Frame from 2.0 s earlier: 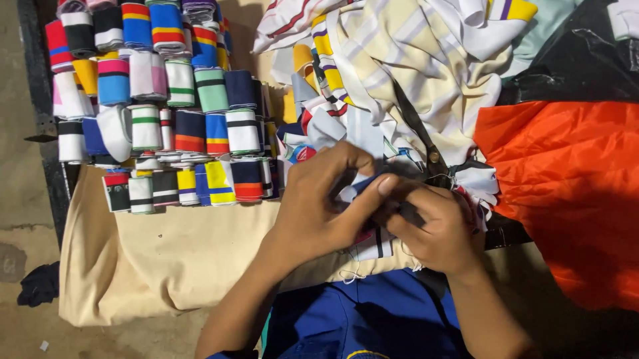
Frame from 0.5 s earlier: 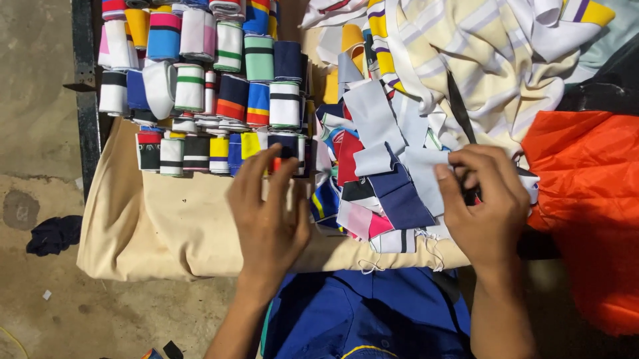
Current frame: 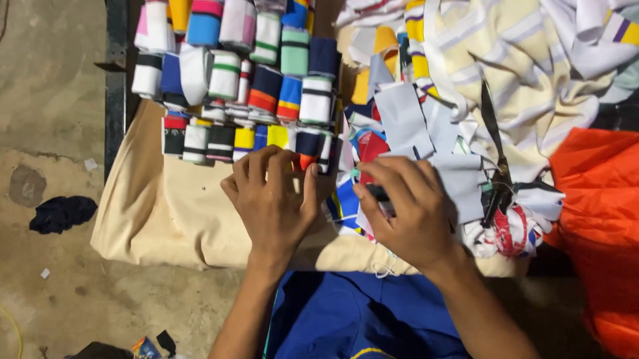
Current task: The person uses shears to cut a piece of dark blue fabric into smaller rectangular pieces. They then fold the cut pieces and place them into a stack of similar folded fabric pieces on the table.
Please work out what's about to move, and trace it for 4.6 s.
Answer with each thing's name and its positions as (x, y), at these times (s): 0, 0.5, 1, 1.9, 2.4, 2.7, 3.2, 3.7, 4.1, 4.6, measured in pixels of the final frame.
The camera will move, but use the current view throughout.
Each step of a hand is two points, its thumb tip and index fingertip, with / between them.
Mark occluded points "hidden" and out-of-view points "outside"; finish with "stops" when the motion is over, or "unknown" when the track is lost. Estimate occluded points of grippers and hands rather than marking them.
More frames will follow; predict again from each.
navy fabric roll with orange and red stripes: (308, 149) (310, 179) (337, 169) (349, 168) (348, 172) (347, 169) (358, 184) (346, 179) (336, 170) (313, 153)
left hand: (311, 165)/(293, 158) (295, 185)/(295, 174) (323, 177)/(324, 166) (330, 183)/(335, 168) (338, 185)/(338, 171) (337, 179)/(338, 177) (336, 184)/(340, 170) (321, 187)/(336, 177) (313, 196)/(308, 175) (305, 185)/(301, 165)
right hand: (356, 185)/(361, 166) (308, 203)/(307, 152) (337, 183)/(334, 163) (350, 187)/(348, 173) (355, 186)/(356, 169) (357, 187)/(354, 160) (365, 185)/(362, 167) (361, 180)/(351, 160) (348, 170)/(352, 128) (314, 141)/(303, 121)

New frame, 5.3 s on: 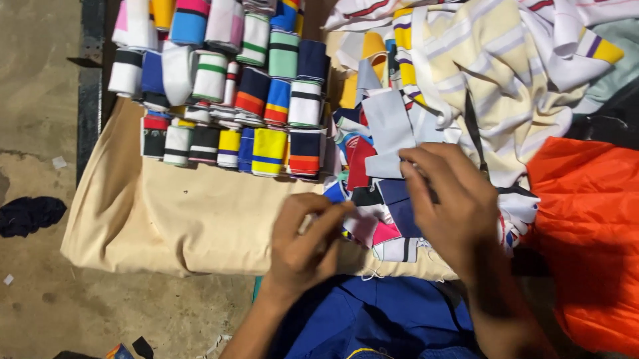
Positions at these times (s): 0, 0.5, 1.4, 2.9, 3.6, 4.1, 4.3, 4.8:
pale blue and navy fabric strip: (397, 182) (429, 187) (454, 179) (543, 179) (435, 182) (432, 171) (434, 175) (431, 178)
left hand: (341, 217)/(349, 205) (403, 186)/(403, 182) (446, 140)/(432, 171) (518, 226)/(456, 233) (447, 108)/(445, 111) (422, 77)/(444, 84) (433, 91)/(443, 85) (440, 93)/(449, 83)
right hand: (403, 162)/(396, 152) (433, 207)/(431, 200) (459, 205)/(465, 196) outside (453, 110)/(469, 66) (461, 95)/(450, 92) (463, 95)/(447, 90) (455, 101)/(455, 97)

